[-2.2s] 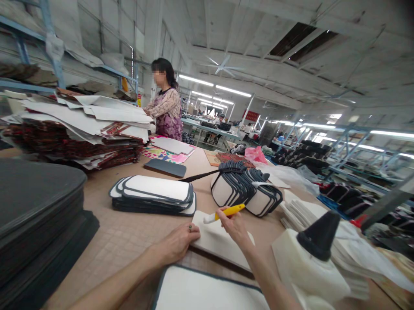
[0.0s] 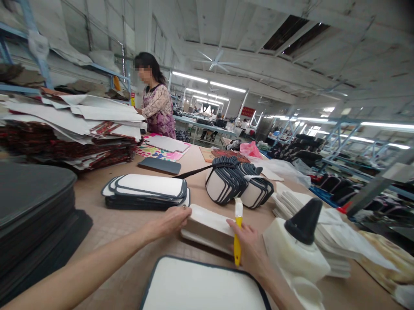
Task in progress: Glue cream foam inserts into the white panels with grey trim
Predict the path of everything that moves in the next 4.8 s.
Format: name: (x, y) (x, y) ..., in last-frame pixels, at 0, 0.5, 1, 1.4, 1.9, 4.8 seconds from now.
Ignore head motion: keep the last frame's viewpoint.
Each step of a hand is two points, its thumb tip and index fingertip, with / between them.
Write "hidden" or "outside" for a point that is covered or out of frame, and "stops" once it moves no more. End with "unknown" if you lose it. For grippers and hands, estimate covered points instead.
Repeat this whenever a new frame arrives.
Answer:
yellow-handled glue brush: (238, 234) (315, 299) outside outside outside outside
cream foam insert: (210, 221) (215, 265) outside outside outside outside
white panel with grey trim: (151, 185) (151, 185) (151, 185) (151, 185) (151, 185) (219, 223)
left hand: (184, 218)/(187, 221) (168, 232)/(174, 212) (161, 302)/(172, 282) (157, 305)/(169, 283) (161, 297)/(171, 280) (136, 194)/(136, 160)
right hand: (238, 244)/(230, 223) (280, 277)/(280, 245) outside/(275, 292) outside/(270, 290) outside/(267, 291) outside/(288, 271)

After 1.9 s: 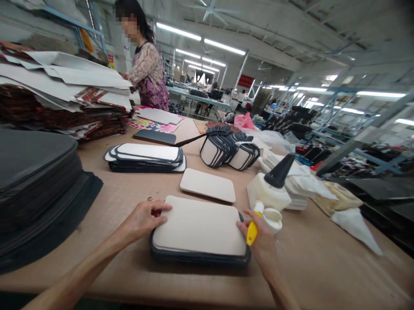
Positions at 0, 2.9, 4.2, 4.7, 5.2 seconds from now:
yellow-handled glue brush: (254, 226) (265, 221) (341, 236) (314, 239) (216, 164)
cream foam insert: (201, 226) (198, 237) hidden hidden hidden
white panel with grey trim: (148, 152) (206, 159) (200, 222) stops
left hand: (167, 217)/(173, 210) (138, 129)/(133, 110) (164, 238)/(173, 218) unknown
right hand: (241, 221)/(242, 212) (248, 208)/(255, 192) (323, 221)/(313, 223) (302, 230)/(299, 234) (208, 162)/(208, 167)

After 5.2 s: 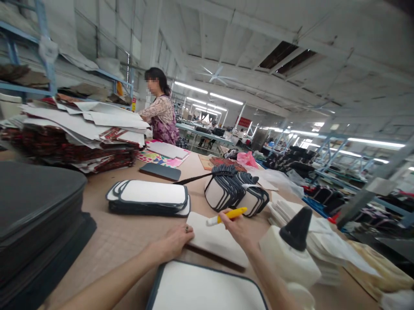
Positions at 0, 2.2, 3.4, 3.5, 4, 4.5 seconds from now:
yellow-handled glue brush: (228, 215) (243, 248) (305, 261) (307, 303) outside outside
cream foam insert: (217, 240) (215, 235) (226, 241) (226, 285) outside outside
left hand: (183, 245)/(194, 246) (187, 240)/(186, 239) (184, 202)/(186, 194) (180, 249)/(184, 233) (169, 293)/(179, 278) (173, 297)/(182, 277)
right hand: (220, 212)/(219, 217) (241, 264)/(232, 244) (276, 242)/(282, 224) (276, 279)/(279, 256) outside/(268, 290) outside/(269, 291)

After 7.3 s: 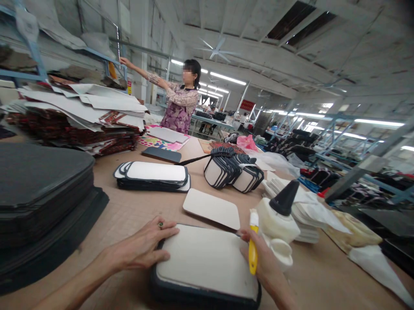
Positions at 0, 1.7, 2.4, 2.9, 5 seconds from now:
yellow-handled glue brush: hidden (243, 211) (271, 263) (371, 290) (210, 182)
white panel with grey trim: (157, 171) (180, 167) (210, 252) (203, 253) (203, 253)
left hand: (166, 256)/(181, 233) (159, 171)/(166, 170) (156, 256)/(164, 229) (163, 295)/(181, 260) unknown

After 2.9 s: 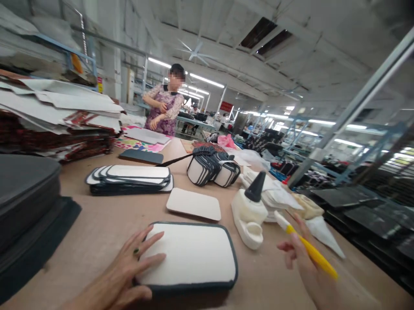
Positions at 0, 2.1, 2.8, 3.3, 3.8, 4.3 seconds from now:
yellow-handled glue brush: (307, 246) (192, 181) (207, 193) (218, 186) (220, 195) (249, 218)
cream foam insert: (193, 204) (193, 204) (193, 204) (193, 204) (194, 191) (196, 218)
right hand: (290, 235)/(290, 221) (186, 181)/(186, 185) (204, 196)/(204, 200) (213, 187)/(214, 192) (215, 203)/(213, 189) (234, 213)/(237, 202)

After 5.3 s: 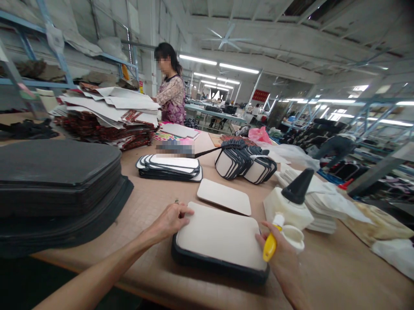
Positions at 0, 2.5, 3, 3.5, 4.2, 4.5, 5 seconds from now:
yellow-handled glue brush: (272, 240) hidden (215, 175) (195, 159) (211, 157) (268, 212) (276, 248)
cream foam insert: (221, 235) (193, 208) (193, 208) (193, 208) (193, 208) (193, 208) hidden
white panel with grey trim: (175, 161) (175, 161) (174, 164) (175, 164) (180, 158) (217, 197) (221, 235)
left hand: (187, 220)/(195, 215) (171, 157)/(171, 149) (153, 156)/(149, 154) (156, 155)/(153, 153) (154, 150)/(153, 150) (179, 181)/(178, 164) (185, 226)/(189, 212)

